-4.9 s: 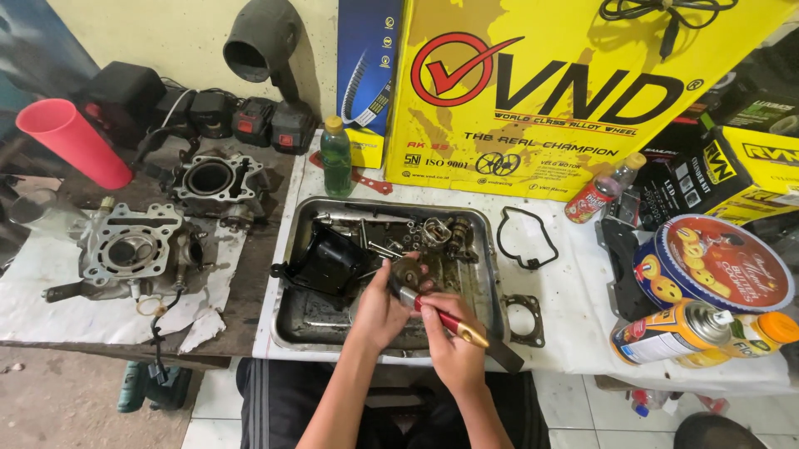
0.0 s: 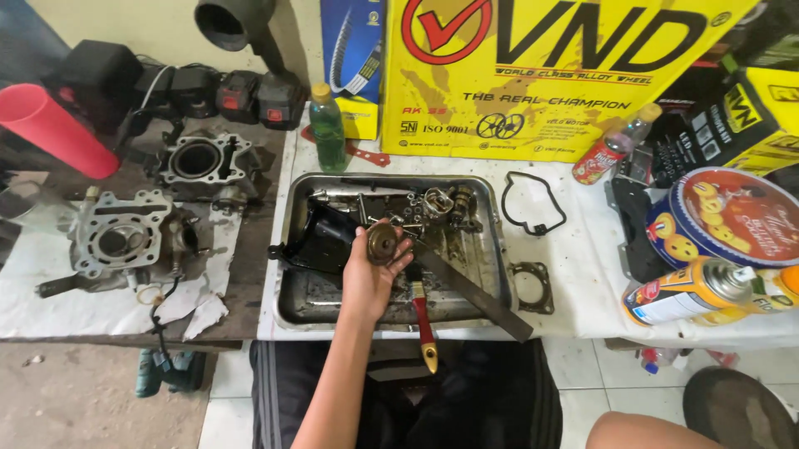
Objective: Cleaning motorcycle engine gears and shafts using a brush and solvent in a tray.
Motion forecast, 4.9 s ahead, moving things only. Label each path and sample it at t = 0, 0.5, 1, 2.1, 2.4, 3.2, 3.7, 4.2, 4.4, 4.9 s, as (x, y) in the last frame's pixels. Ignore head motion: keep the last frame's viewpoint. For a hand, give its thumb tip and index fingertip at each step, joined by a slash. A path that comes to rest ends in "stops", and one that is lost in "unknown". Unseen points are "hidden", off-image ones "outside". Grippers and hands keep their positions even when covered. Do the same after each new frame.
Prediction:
red-handled paintbrush: (423, 322) (423, 322) (423, 322) (423, 322) (421, 323) (450, 299) (456, 294) (457, 288) stops
round toothed metal gear: (382, 242) (395, 242) (390, 243) (392, 245) (392, 247) (399, 252) (407, 253) (409, 253) (412, 255) (417, 258)
left hand: (356, 228)/(383, 220) (367, 226)/(398, 218) (362, 227)/(393, 218) (359, 232)/(396, 222) (354, 233)/(397, 221) (372, 243)/(402, 230) (381, 238)/(409, 229) (387, 240)/(413, 229) (390, 242)/(417, 231) (397, 245)/(424, 237)

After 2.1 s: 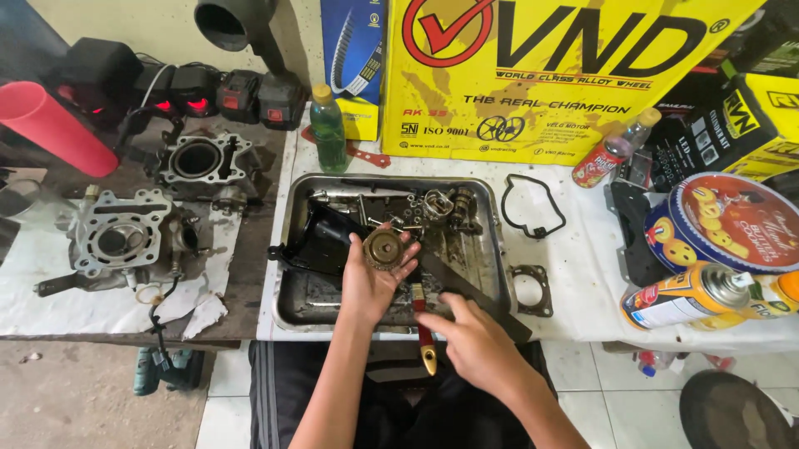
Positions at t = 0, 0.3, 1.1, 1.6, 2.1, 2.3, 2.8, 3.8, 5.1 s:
red-handled paintbrush: (423, 324) (410, 326) (439, 303) (445, 298) (446, 292) (447, 292) (451, 291) (455, 300) (440, 305)
round toothed metal gear: (383, 248) (383, 251) (390, 255) (397, 257) (399, 257) (403, 259) (407, 262) (400, 258) (408, 262)
left hand: (351, 235)/(388, 226) (346, 236)/(389, 226) (364, 246)/(394, 234) (373, 242)/(400, 233) (378, 243)/(404, 233) (382, 245)/(409, 236) (389, 249)/(415, 242) (371, 239)/(392, 246) (390, 245)/(416, 238)
right hand: (454, 340)/(423, 316) (417, 336)/(408, 315) (432, 306)/(429, 297) (439, 291)/(437, 286) (447, 290)/(443, 284) (447, 287)/(442, 280) (451, 285)/(446, 278) (449, 300)/(444, 294) (430, 302)/(430, 292)

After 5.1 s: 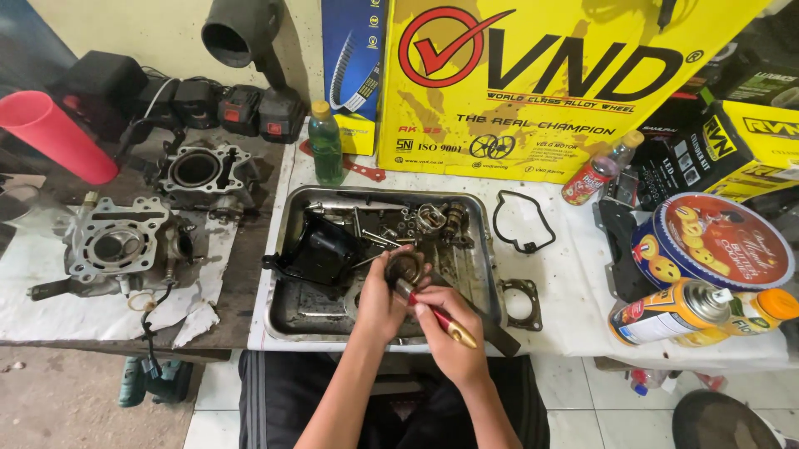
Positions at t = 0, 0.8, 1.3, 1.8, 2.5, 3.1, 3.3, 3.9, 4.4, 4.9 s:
red-handled paintbrush: (432, 312) (457, 299) (451, 302) (455, 302) (451, 305) (452, 303) (454, 308) (451, 314) stops
round toothed metal gear: (402, 271) (392, 276) (304, 308) stops
left hand: (384, 254)/(410, 247) (388, 261)/(402, 266) (315, 320)/(322, 310) (291, 301)/(290, 294) (373, 314)/(367, 305) (376, 309)/(363, 298) (399, 269)/(389, 263) (408, 241)/(406, 236) (418, 231)/(406, 230) (368, 240)/(380, 240)
right hand: (423, 309)/(422, 299) (445, 297)/(444, 290) (443, 302)/(442, 295) (447, 302)/(446, 293) (444, 303)/(443, 295) (445, 305)/(444, 296) (445, 309)/(442, 300) stops

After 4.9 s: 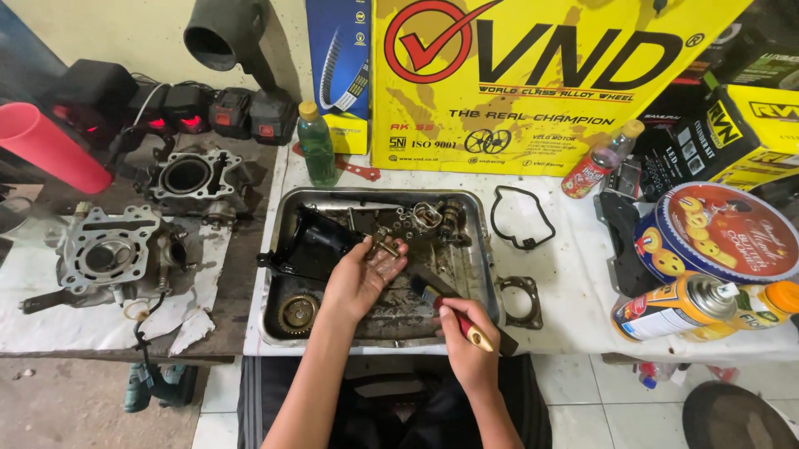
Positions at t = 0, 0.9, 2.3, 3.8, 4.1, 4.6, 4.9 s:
red-handled paintbrush: (454, 317) (455, 318) (427, 312) (434, 321) (428, 327) (450, 308) (433, 320)
short metal shafts: (385, 247) (393, 270) (392, 276) (394, 271) (399, 278) (393, 275) (392, 278)
left hand: (366, 241)/(379, 241) (380, 258)/(395, 257) (378, 270)/(393, 265) (379, 265)/(398, 257) (379, 267)/(403, 262) (379, 270)/(393, 265) (376, 268)/(393, 265)
right hand: (442, 313)/(441, 305) (441, 313)/(441, 305) (421, 316)/(418, 303) (429, 317)/(426, 307) (419, 322)/(416, 312) (437, 313)/(434, 303) (428, 320)/(423, 312)

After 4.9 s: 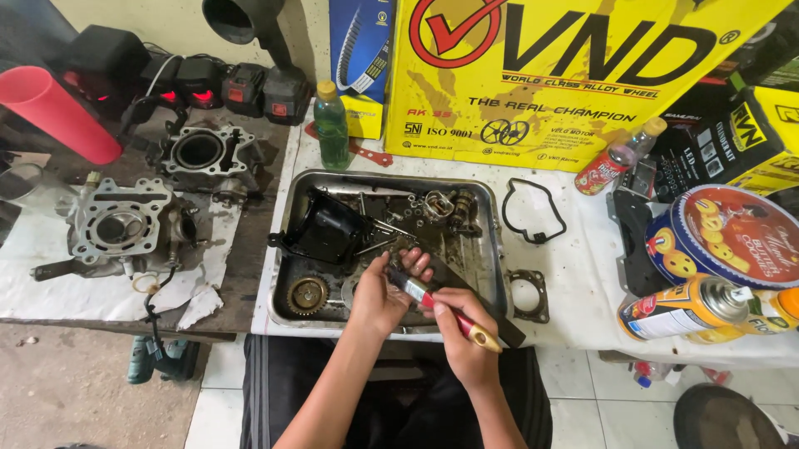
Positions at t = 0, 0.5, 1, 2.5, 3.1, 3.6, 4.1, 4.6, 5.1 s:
red-handled paintbrush: (442, 308) (454, 303) (461, 300) (445, 298) (455, 295) (437, 304) (442, 297) (438, 308) (436, 309)
short metal shafts: (399, 264) (399, 262) (404, 255) (397, 257) (399, 257) (391, 257) stops
left hand: (384, 253)/(401, 252) (381, 250)/(405, 243) (383, 250)/(400, 242) (383, 252)/(403, 245) (389, 254)/(396, 245) (378, 256)/(386, 242) (385, 253)/(387, 232) (386, 255)/(390, 235) (381, 252)/(383, 239)
right hand: (437, 308)/(432, 300) (447, 303)/(444, 292) (451, 302)/(445, 292) (437, 299)/(432, 290) (449, 296)/(443, 285) (431, 302)/(430, 292) (434, 298)/(433, 288) (430, 304)/(427, 292) (432, 306)/(433, 294)

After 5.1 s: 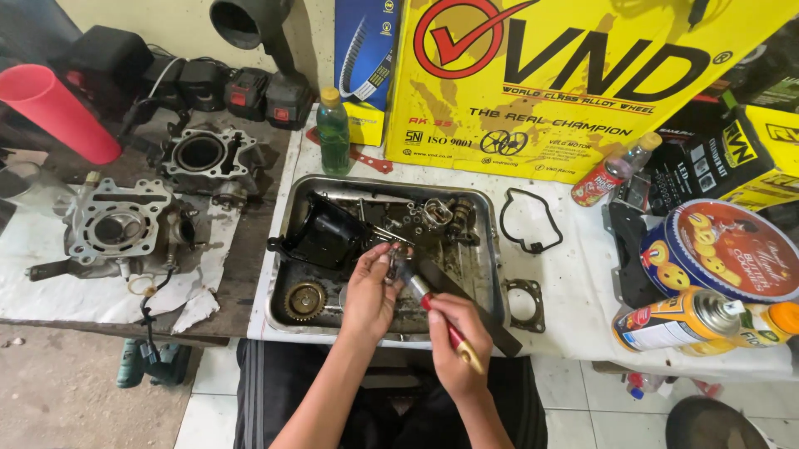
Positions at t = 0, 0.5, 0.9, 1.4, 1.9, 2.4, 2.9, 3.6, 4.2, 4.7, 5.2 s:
red-handled paintbrush: (438, 316) (445, 315) (438, 316) (453, 314) (462, 303) (467, 304) (462, 302) (460, 302) (456, 310) (462, 308) (468, 306)
short metal shafts: (392, 259) (390, 264) (394, 266) (400, 258) (403, 260) (402, 262) (405, 260) (403, 264) (404, 271) stops
left hand: (382, 258)/(385, 245) (381, 261)/(385, 248) (381, 264)/(384, 250) (388, 260)/(391, 243) (399, 265)/(407, 257) (390, 259)/(402, 255) (396, 265)/(409, 259) (389, 260)/(400, 261) (393, 264)/(399, 257) (394, 271)/(400, 247) (388, 270)/(395, 245)
right hand: (434, 313)/(435, 300) (436, 315)/(435, 305) (431, 317)/(430, 305) (446, 313)/(444, 304) (463, 301)/(457, 291) (462, 301)/(459, 292) (459, 301)/(455, 292) (456, 303)/(455, 293) (448, 309)/(449, 298) (458, 307)/(455, 299) (462, 306)/(461, 296)

